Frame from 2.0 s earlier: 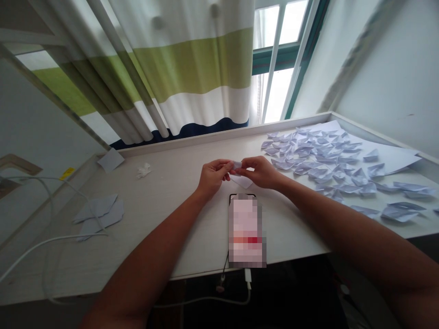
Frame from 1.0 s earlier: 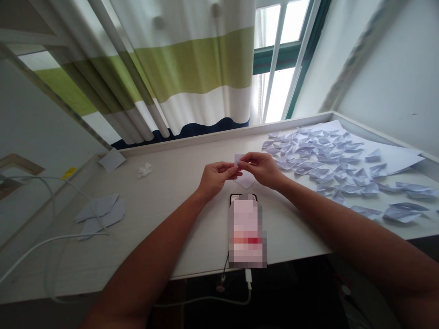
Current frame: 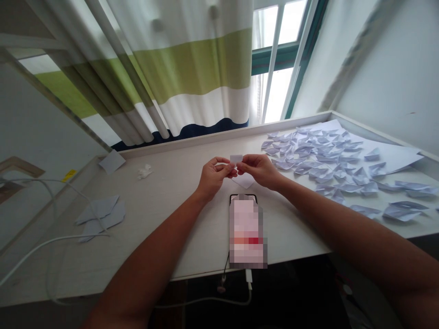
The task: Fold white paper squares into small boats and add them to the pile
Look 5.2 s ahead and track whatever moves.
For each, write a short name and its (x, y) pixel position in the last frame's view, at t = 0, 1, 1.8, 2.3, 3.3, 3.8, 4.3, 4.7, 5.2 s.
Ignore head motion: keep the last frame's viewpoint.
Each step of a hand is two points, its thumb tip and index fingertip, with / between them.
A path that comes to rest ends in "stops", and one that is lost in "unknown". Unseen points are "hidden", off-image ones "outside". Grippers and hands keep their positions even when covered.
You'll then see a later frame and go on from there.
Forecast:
left hand: (239, 163)/(230, 165) (242, 172)/(239, 161) (238, 169)/(231, 155) (236, 164)/(227, 161) (237, 163)/(225, 163) (239, 165)/(231, 165) (235, 165)/(232, 159) (232, 163)/(230, 164) (237, 163)/(228, 155)
right hand: (235, 165)/(240, 171) (233, 165)/(238, 163) (236, 164)/(238, 158) (237, 165)/(234, 161) (235, 166)/(239, 164) (236, 165)/(239, 157) (238, 162)/(235, 159) (237, 161)/(237, 164) (235, 164)/(240, 159)

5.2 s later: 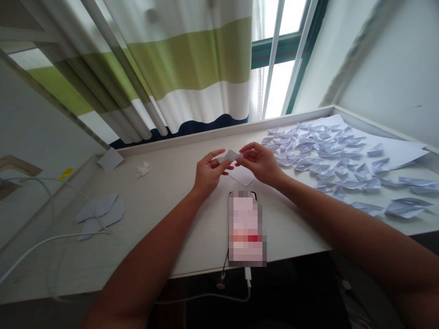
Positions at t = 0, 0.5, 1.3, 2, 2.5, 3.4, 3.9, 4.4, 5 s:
left hand: (235, 159)/(226, 152) (236, 163)/(228, 154) (234, 163)/(230, 161) (236, 166)/(228, 155) (236, 163)/(229, 162) (238, 161)/(228, 163) (238, 165)/(227, 163) (236, 163)/(225, 157) (236, 165)/(226, 153)
right hand: (234, 161)/(239, 155) (236, 158)/(237, 153) (237, 161)/(240, 159) (233, 165)/(237, 163) (232, 165)/(238, 161) (233, 161)/(233, 162) (232, 163)/(235, 162) (232, 164)/(235, 163) (233, 166)/(235, 168)

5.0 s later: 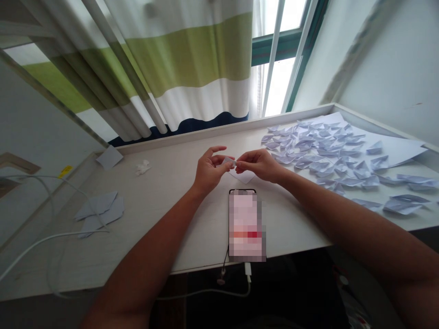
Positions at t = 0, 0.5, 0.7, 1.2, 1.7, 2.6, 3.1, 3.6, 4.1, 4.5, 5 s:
small folded white paper: (230, 163) (231, 156) (232, 154) (232, 152) (232, 155) (238, 166) (236, 167) (230, 152) (233, 155) stops
left hand: (236, 163)/(226, 151) (233, 158)/(221, 159) (231, 157)/(224, 156) (229, 155)/(223, 153) (230, 158)/(226, 158) (236, 166)/(236, 167) (240, 169)/(237, 169) (230, 158)/(222, 151) (233, 161)/(226, 157) (231, 160)/(225, 158) (231, 157)/(225, 153)
right hand: (234, 164)/(235, 166) (236, 159)/(235, 161) (237, 156)/(236, 159) (237, 155)/(237, 158) (235, 155)/(235, 156) (236, 165)/(237, 168) (234, 162)/(237, 165) (237, 157)/(237, 149) (238, 155)/(241, 150) (238, 154)/(238, 157) (240, 153)/(239, 157)

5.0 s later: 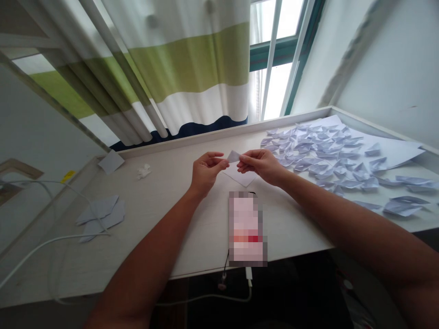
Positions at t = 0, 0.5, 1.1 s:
left hand: (231, 161)/(225, 156) (232, 166)/(225, 158) (236, 169)/(233, 167)
right hand: (239, 157)/(238, 161) (234, 161)/(238, 167) (232, 163)/(237, 168)

